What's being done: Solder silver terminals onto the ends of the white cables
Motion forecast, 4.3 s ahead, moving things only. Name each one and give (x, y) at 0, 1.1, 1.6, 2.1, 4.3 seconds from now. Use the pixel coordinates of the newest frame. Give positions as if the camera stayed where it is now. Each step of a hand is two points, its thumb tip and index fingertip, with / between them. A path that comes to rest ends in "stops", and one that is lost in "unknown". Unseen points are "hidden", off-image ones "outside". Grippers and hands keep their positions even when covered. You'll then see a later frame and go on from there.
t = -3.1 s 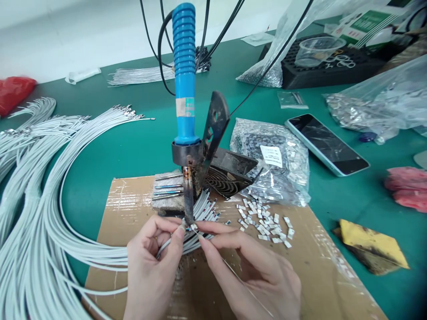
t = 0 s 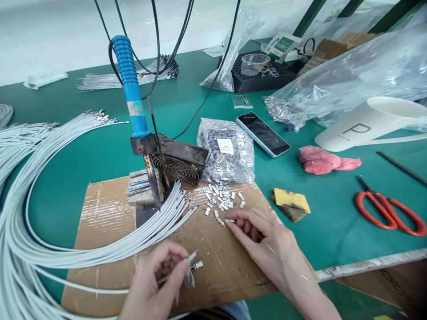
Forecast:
red-handled scissors: (384, 208) (384, 208) (331, 245) (274, 284) (359, 208)
white cable: (103, 291) (102, 295) (100, 301) (98, 304) (94, 307)
silver terminal: (230, 220) (204, 257) stops
thin solder wire: (277, 256) (260, 275) hidden hidden hidden
left hand: (194, 256)/(191, 268) (179, 241)/(180, 247) (182, 244)/(183, 250) (183, 250)/(182, 254) (180, 259)/(174, 271)
right hand: (229, 219)/(227, 220) (211, 244)/(209, 255) unknown

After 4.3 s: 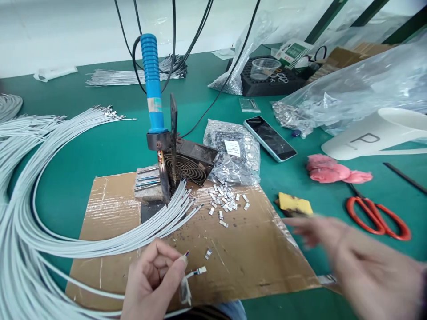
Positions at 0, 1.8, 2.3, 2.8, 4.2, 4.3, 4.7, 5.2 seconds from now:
silver terminal: (208, 254) (208, 254) (208, 254) (208, 254) (208, 254) (208, 254) (208, 254) (200, 247)
thin solder wire: hidden (238, 267) hidden hidden (232, 280) (232, 284) (275, 269) (238, 278)
left hand: (188, 254)/(179, 266) (200, 260)/(187, 268) (189, 252)/(180, 256) (196, 260)/(186, 263) (186, 251)/(184, 263) unknown
right hand: (312, 224)/(294, 224) (238, 240)/(208, 249) unknown

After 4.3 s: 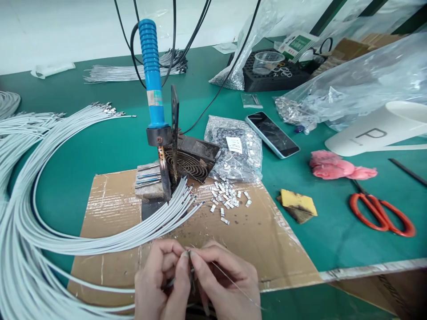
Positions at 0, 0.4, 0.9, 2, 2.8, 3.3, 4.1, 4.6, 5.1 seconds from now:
silver terminal: (209, 251) (209, 251) (201, 244) (188, 263) (193, 253) (193, 252) (196, 249) (198, 251) (188, 228)
thin solder wire: (234, 281) (276, 266) (239, 274) (240, 284) (247, 274) (245, 275) (250, 270) (250, 268) (231, 258)
right hand: (190, 253)/(182, 262) (222, 235)/(218, 236) (206, 243)/(205, 251) (189, 266)/(189, 274) (192, 254)/(189, 258) (194, 255)/(187, 255) (197, 249)/(193, 250) (195, 249)/(190, 254) (221, 227)/(214, 237)

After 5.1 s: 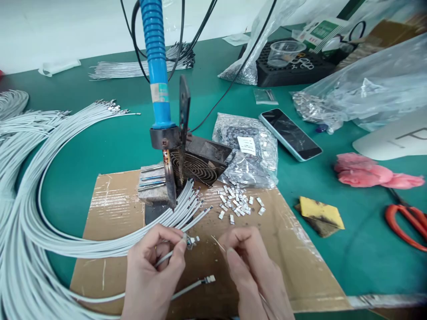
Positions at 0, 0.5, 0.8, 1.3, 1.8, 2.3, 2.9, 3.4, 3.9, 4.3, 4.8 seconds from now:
white cable: (107, 300) (100, 288) (99, 284) (98, 278) (97, 279) (96, 280) stops
silver terminal: (194, 240) (179, 216) (178, 213) stops
thin solder wire: (244, 276) (224, 251) (220, 246) stops
left hand: (186, 243)/(183, 249) (175, 222)/(172, 229) (173, 216)/(169, 223) (174, 211)/(170, 218) (173, 214)/(170, 218) (171, 215)/(168, 219) (168, 212)/(169, 219) (167, 211)/(169, 218) (167, 213)/(169, 220) (166, 217)/(169, 222) (168, 216)/(168, 222)
right hand: (232, 239)/(223, 250) (193, 226)/(195, 240) (191, 219)/(193, 234) (189, 214)/(192, 230) (189, 215)/(192, 231) (187, 216)/(189, 231) (188, 213)/(191, 229) (187, 215)/(189, 228) (189, 217)/(192, 231) (187, 216)/(189, 230) (187, 216)/(187, 230)

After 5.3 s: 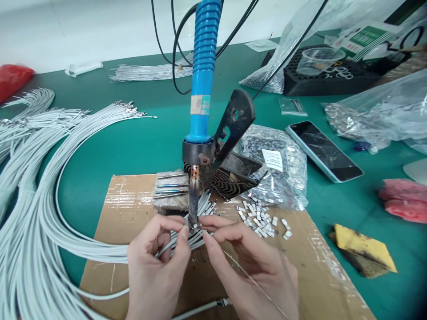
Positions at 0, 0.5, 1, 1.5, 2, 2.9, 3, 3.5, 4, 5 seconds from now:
white cable: (109, 297) (110, 299) (109, 298) (109, 298) (109, 299) (110, 300) (109, 300) (108, 301) (109, 300) (113, 308)
silver terminal: (195, 227) (195, 227) (195, 227) (195, 227) (195, 228) (195, 227) (195, 227) (194, 227) (195, 228) (199, 237)
thin solder wire: (245, 272) (244, 275) (243, 276) (244, 277) (244, 277) (244, 277) (244, 278) (243, 279) (244, 279) (251, 280)
left hand: (187, 229)/(188, 237) (186, 230)/(187, 237) (187, 230)/(188, 238) (183, 230)/(185, 237) (185, 230)/(186, 238) (183, 228)/(185, 235) (182, 228)/(185, 235) (180, 229)/(183, 236) (184, 230)/(186, 235) (191, 239)/(190, 246)
right hand: (205, 234)/(207, 248) (205, 235)/(207, 248) (204, 235)/(206, 247) (206, 236)/(206, 248) (204, 236)/(204, 247) (204, 235)/(205, 247) (204, 235)/(205, 247) (204, 236)/(205, 248) (204, 235)/(203, 245) (212, 228)/(211, 243)

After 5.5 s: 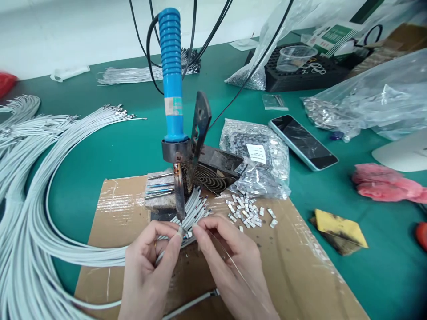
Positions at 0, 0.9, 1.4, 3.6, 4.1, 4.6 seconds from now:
white cable: (105, 306) (106, 302) (106, 298) outside outside hidden
white cable: hidden hidden hidden hidden (93, 278) (108, 296)
silver terminal: (188, 234) (187, 226) (187, 224) (222, 302) stops
thin solder wire: (235, 267) (231, 275) (231, 273) hidden (310, 280) (307, 313)
left hand: (182, 231)/(183, 242) (175, 226)/(178, 235) (174, 225)/(177, 234) unknown
right hand: (200, 225)/(197, 239) (204, 235)/(205, 252) (202, 233)/(203, 249) (314, 232)/(268, 235) (259, 239)/(255, 243) (246, 249)/(249, 261)

